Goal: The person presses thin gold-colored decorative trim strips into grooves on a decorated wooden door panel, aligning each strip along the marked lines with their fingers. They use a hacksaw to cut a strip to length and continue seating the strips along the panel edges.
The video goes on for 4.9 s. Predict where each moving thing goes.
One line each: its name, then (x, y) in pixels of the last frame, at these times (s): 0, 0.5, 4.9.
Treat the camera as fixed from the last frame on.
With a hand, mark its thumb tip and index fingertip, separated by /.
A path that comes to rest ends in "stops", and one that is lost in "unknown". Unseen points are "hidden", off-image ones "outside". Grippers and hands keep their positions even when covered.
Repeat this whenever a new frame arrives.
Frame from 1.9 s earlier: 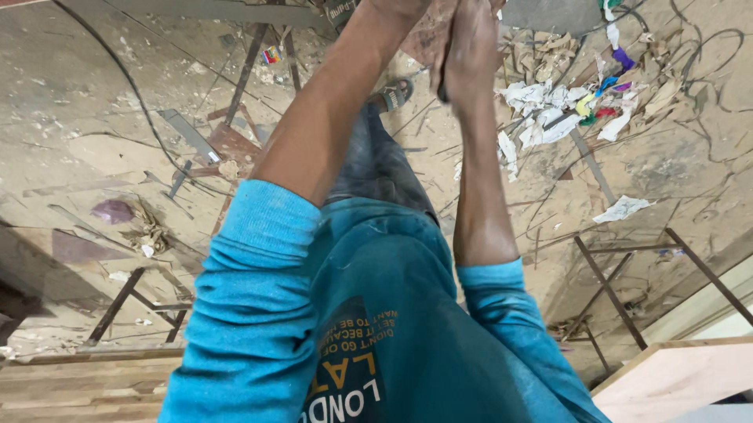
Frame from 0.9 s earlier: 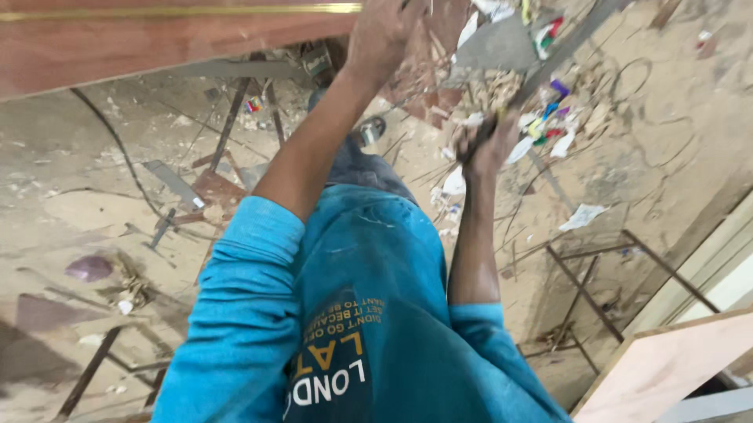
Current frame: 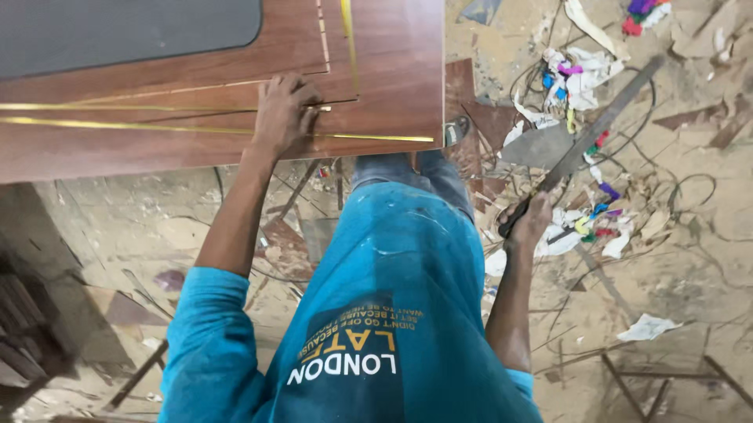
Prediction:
long flat metal file with dark handle: (587, 140) (491, 126) (439, 177)
thin gold trim strip: (153, 108) (218, 111) (275, 131)
left hand: (315, 106)/(319, 100) (415, 128)/(423, 118) (423, 150)/(430, 144)
right hand: (545, 192)/(526, 201) (459, 191)/(445, 201) (423, 212)/(437, 206)

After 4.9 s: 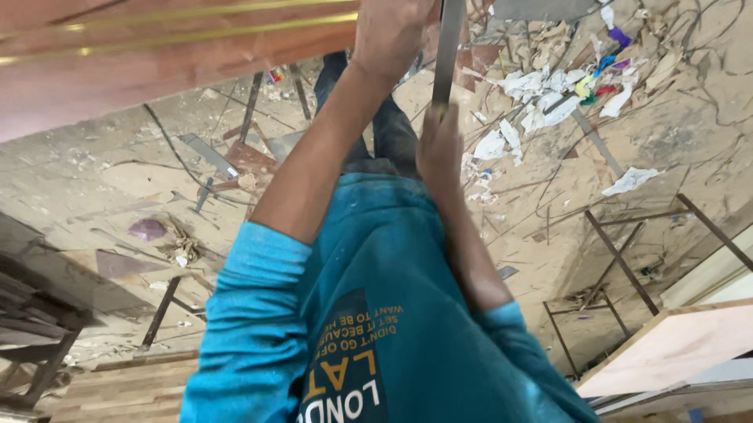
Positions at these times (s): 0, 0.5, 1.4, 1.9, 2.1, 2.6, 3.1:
long flat metal file with dark handle: (447, 49) (448, 53) outside outside outside (442, 9) (439, 35)
thin gold trim strip: (188, 14) (174, 31) outside (100, 34) (106, 31) (116, 26) (147, 27)
thin gold trim strip: (194, 35) (194, 35) (194, 35) (96, 61) (104, 59) (116, 48) (152, 42)
left hand: (424, 9)/outside (424, 24)/(437, 0) (437, 5)/outside (433, 17)/outside (434, 19)/outside (418, 11)/outside (427, 21)/outside
right hand: (431, 105)/(446, 92) (427, 105)/(437, 95) (454, 43)/(457, 31) (443, 71)/(436, 71) (441, 72)/(434, 71) (437, 72)/(425, 74) (432, 79)/(430, 74)

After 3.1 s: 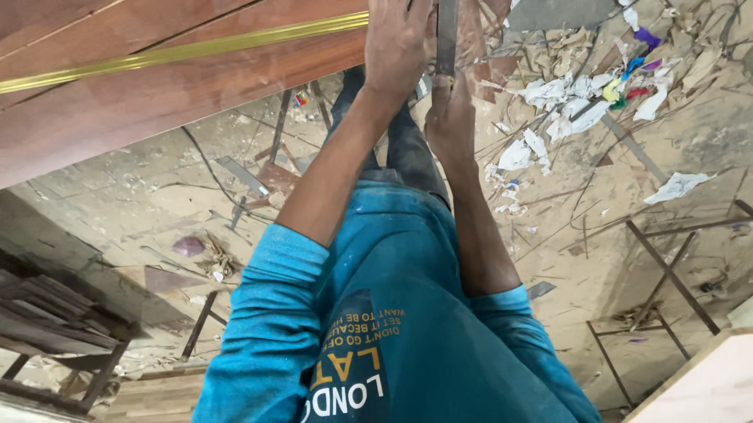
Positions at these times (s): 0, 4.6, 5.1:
long flat metal file with dark handle: (447, 33) (475, 49) (444, 38)
thin gold trim strip: (182, 49) (207, 31) (196, 28)
thin gold trim strip: (182, 55) (211, 38) (200, 38)
left hand: (434, 20)/outside (430, 31)/(421, 19) unknown
right hand: (441, 76)/(441, 73) (455, 89)/(456, 71) (437, 80)/(433, 79)

